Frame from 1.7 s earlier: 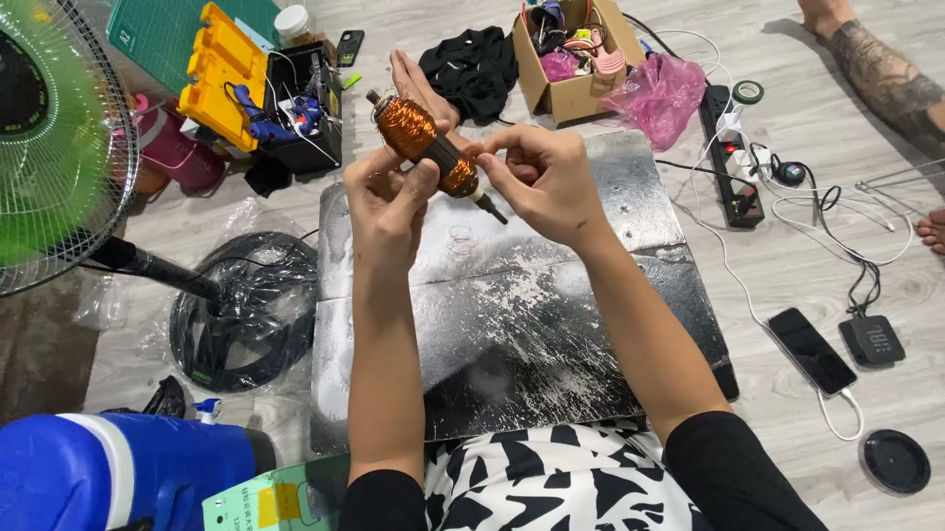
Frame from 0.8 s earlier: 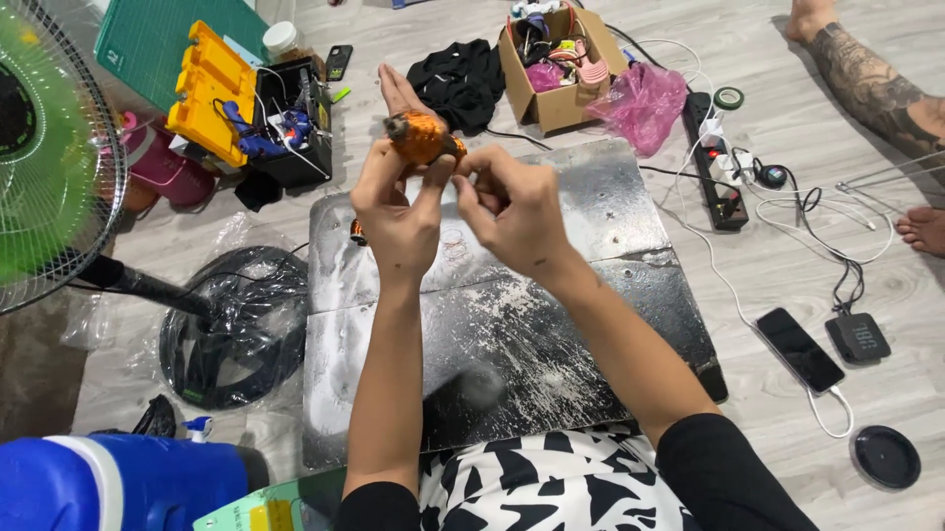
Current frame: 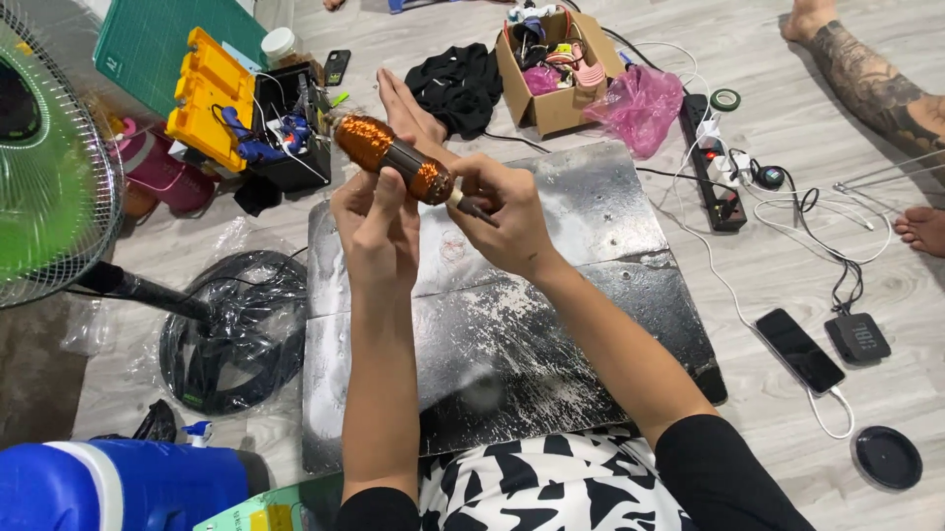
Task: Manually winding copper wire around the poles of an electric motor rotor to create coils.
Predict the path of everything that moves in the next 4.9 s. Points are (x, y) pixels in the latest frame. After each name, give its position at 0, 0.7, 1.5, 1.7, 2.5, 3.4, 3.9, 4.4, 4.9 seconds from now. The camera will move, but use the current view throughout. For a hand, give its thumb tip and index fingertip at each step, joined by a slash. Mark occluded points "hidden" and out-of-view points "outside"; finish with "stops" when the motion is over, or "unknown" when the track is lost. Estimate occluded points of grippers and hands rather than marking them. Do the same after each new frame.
copper-wound motor rotor: (402, 161) (413, 170) (408, 168) (400, 161) (392, 156) (404, 158) (400, 153) (381, 151) (407, 151)
thin copper wire strand: (450, 207) (449, 186) (457, 188) (463, 189) (478, 182) (475, 216) (483, 232) stops
left hand: (387, 165)/(411, 159) (400, 171)/(429, 154) (398, 165)/(426, 163) (391, 158)/(417, 160) (384, 157)/(406, 164) (398, 158)/(414, 170) (393, 153)/(416, 166) (378, 151)/(398, 168) (408, 155)/(418, 178)
right hand: (443, 190)/(441, 185) (461, 184)/(448, 183) (472, 185)/(456, 183) (479, 184)/(463, 186) (488, 174)/(493, 178) (484, 209)/(465, 190) (492, 221)/(474, 205) (509, 206)/(485, 192) (485, 205)/(464, 198)

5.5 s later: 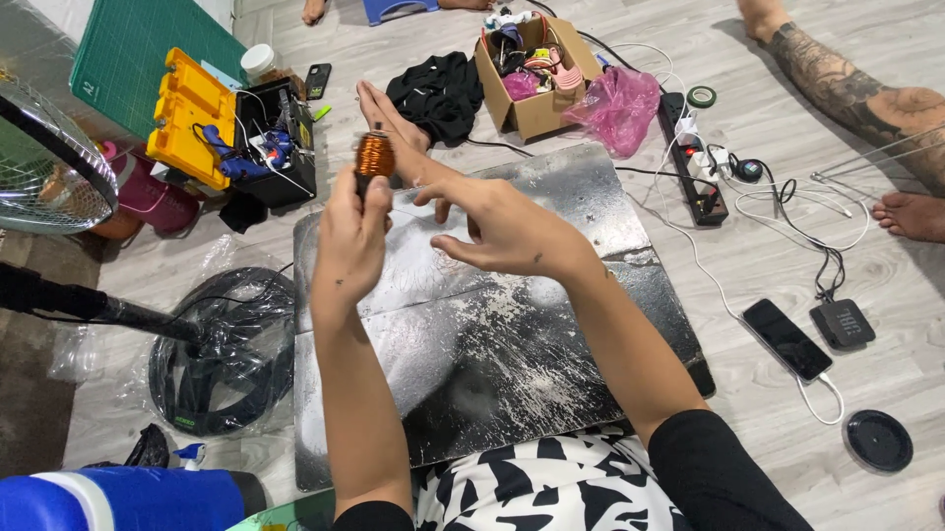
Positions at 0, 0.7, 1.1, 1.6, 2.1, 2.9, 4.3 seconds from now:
copper-wound motor rotor: (374, 167) (395, 160) (372, 157) (372, 166) (390, 195) (367, 162) (370, 158)
thin copper wire strand: (442, 254) (428, 199) (406, 203) (395, 204) (425, 178) (401, 198) (400, 203)
left hand: (375, 169)/(391, 187) (413, 178)/(405, 150) (394, 165)/(358, 134) (370, 180)/(364, 158) (404, 203)/(396, 175) (377, 166)/(360, 154) (389, 165)/(365, 151)
right hand: (442, 234)/(413, 200) (429, 198)/(429, 208) (412, 200)/(407, 210) (397, 207)/(386, 217) (429, 176)/(423, 179) (410, 202)/(401, 196) (410, 206)/(398, 204)

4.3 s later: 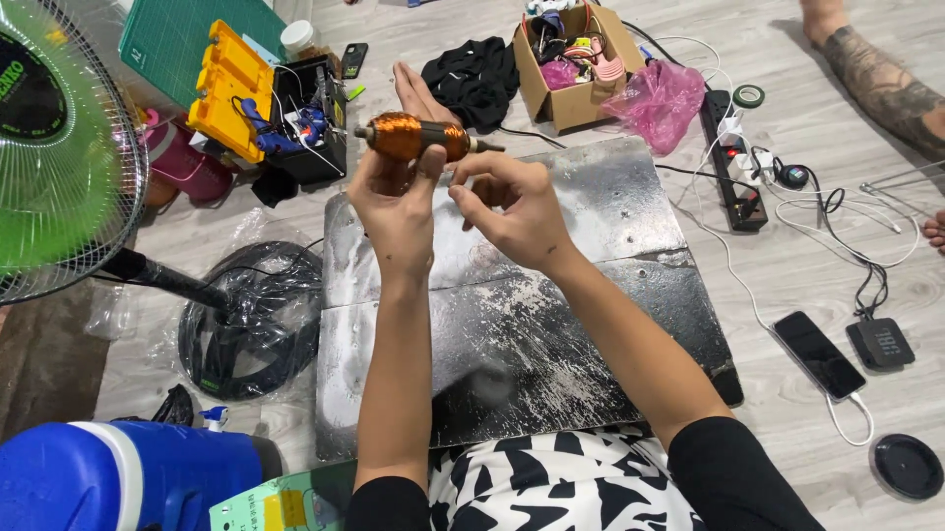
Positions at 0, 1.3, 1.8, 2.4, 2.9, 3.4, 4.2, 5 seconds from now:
copper-wound motor rotor: (424, 139) (439, 147) (421, 149) (442, 170) (415, 140) (444, 182) (438, 146) (435, 199)
thin copper wire strand: (450, 186) (464, 180) (440, 187) (482, 166) (447, 184) (468, 171) (470, 166) (478, 168)
left hand: (442, 147)/(419, 131) (464, 158)/(440, 134) (413, 160)/(416, 161) (466, 187)/(446, 159) (426, 150)/(414, 139) (464, 189)/(455, 178) (466, 161)/(433, 137) (452, 221)/(439, 186)
right hand: (460, 189)/(449, 186) (470, 177)/(463, 178) (447, 185)/(434, 177) (490, 165)/(484, 162) (454, 186)/(447, 180) (471, 172)/(464, 165) (472, 178)/(472, 174) (486, 164)/(477, 162)

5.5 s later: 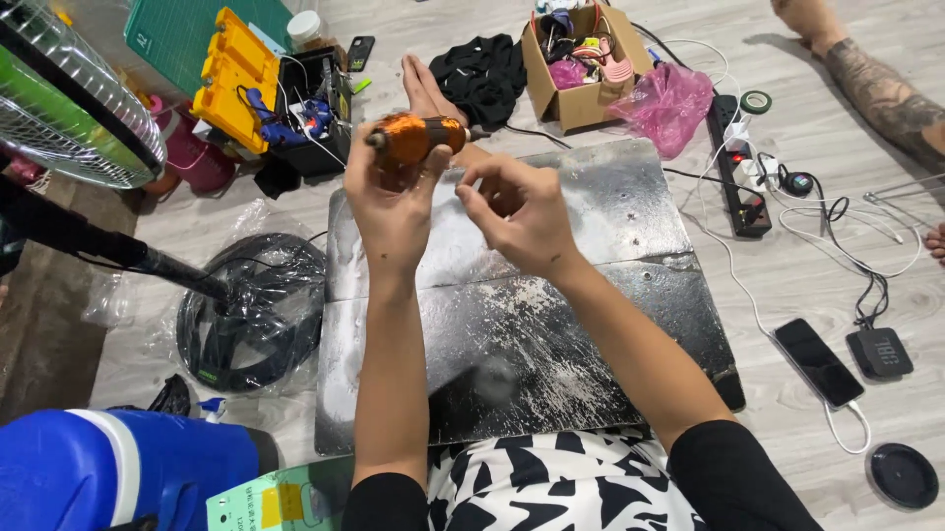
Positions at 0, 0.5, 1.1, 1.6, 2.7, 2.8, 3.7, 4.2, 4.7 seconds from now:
copper-wound motor rotor: (424, 137) (433, 181) (431, 144) (421, 147) (407, 134) (416, 146) (440, 175) (419, 137) (452, 185)
thin copper wire strand: (458, 186) (473, 172) (467, 179) (469, 184) (436, 201) (439, 195) (473, 181) (443, 198) (469, 178)
left hand: (451, 143)/(418, 126) (434, 192)/(433, 159) (462, 154)/(431, 135) (416, 162)/(409, 144) (424, 140)/(401, 128) (419, 162)/(404, 143) (458, 207)/(442, 167) (439, 144)/(412, 129) (466, 198)/(460, 166)
right hand: (463, 190)/(459, 186) (476, 171)/(472, 166) (475, 186)/(469, 183) (467, 179)/(460, 167) (444, 202)/(433, 196) (445, 198)/(432, 187) (479, 185)/(477, 184) (452, 198)/(445, 196) (473, 177)/(467, 173)

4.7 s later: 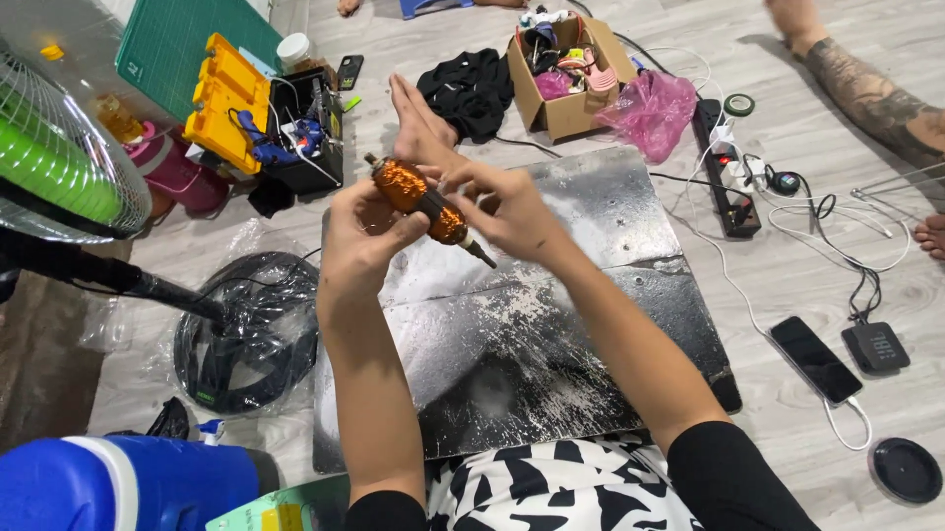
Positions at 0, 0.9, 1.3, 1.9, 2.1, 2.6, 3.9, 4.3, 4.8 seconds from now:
copper-wound motor rotor: (425, 204) (393, 161) (402, 193) (414, 155) (420, 153) (418, 176) (417, 161) (397, 159) (375, 158)
thin copper wire strand: (446, 195) (413, 222) (454, 178) (437, 198) (437, 199) (453, 180) (468, 186) (479, 200) (477, 215)
left hand: (439, 216)/(432, 185) (395, 171)/(384, 158) (416, 198)/(404, 184) (434, 163)/(412, 149) (430, 159)/(419, 151) (419, 179)/(427, 154) (435, 168)/(398, 98) (406, 164)/(403, 137) (384, 158)/(384, 139)
right hand: (449, 194)/(443, 190) (429, 226)/(412, 217) (452, 174)/(452, 174) (442, 202)/(435, 201) (438, 197)/(429, 198) (438, 207)/(446, 193) (483, 192)/(472, 184) (487, 207)/(493, 194) (488, 223)/(493, 201)

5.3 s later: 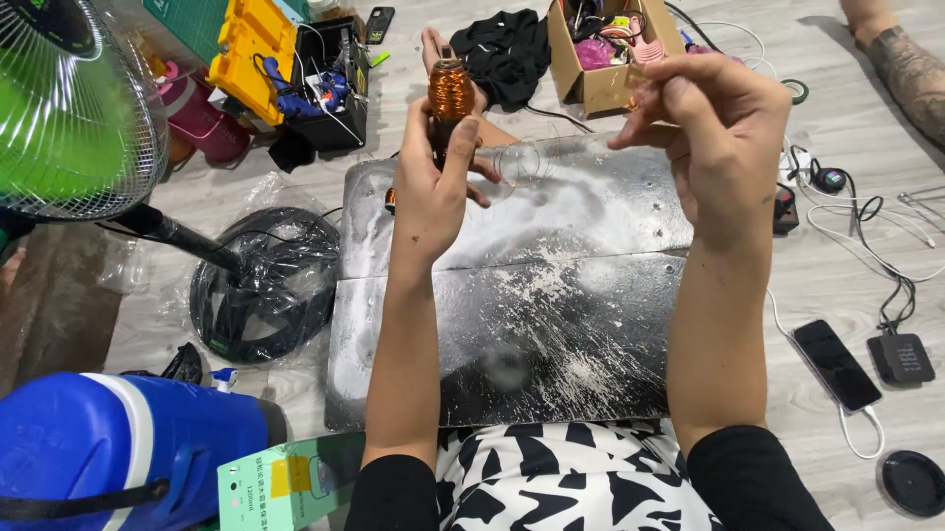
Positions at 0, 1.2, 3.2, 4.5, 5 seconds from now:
copper-wound motor rotor: (450, 112) (370, 104) (299, 164) (487, 183) (485, 197)
thin copper wire strand: (543, 156) (773, 110) hidden hidden (518, 248)
left hand: (474, 121)/(465, 95) (398, 101)/(364, 83) (318, 162)/(283, 150) (503, 191)/(498, 162) (501, 205)/(492, 184)
right hand: (673, 82)/(650, 69) (829, 63)/outside (934, 218)/(909, 216) (628, 223)/(602, 193) (532, 249)/(530, 242)

